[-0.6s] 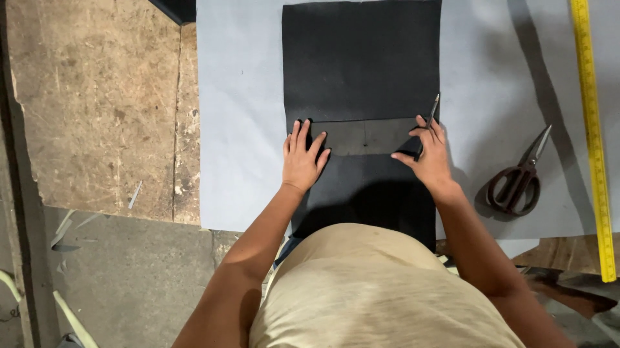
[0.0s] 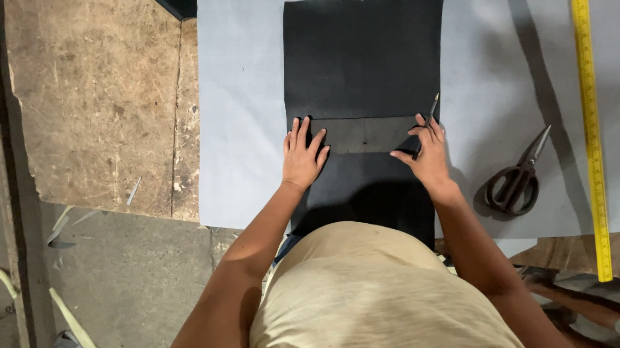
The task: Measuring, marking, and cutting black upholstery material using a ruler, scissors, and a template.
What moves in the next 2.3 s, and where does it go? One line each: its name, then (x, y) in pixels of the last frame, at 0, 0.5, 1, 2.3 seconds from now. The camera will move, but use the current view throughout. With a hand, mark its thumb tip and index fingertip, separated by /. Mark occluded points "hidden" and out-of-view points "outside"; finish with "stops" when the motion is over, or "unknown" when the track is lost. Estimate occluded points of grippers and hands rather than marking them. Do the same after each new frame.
left hand: (329, 146)/(325, 131) (328, 146)/(324, 131) (328, 146)/(323, 130) (324, 132)/(327, 130)

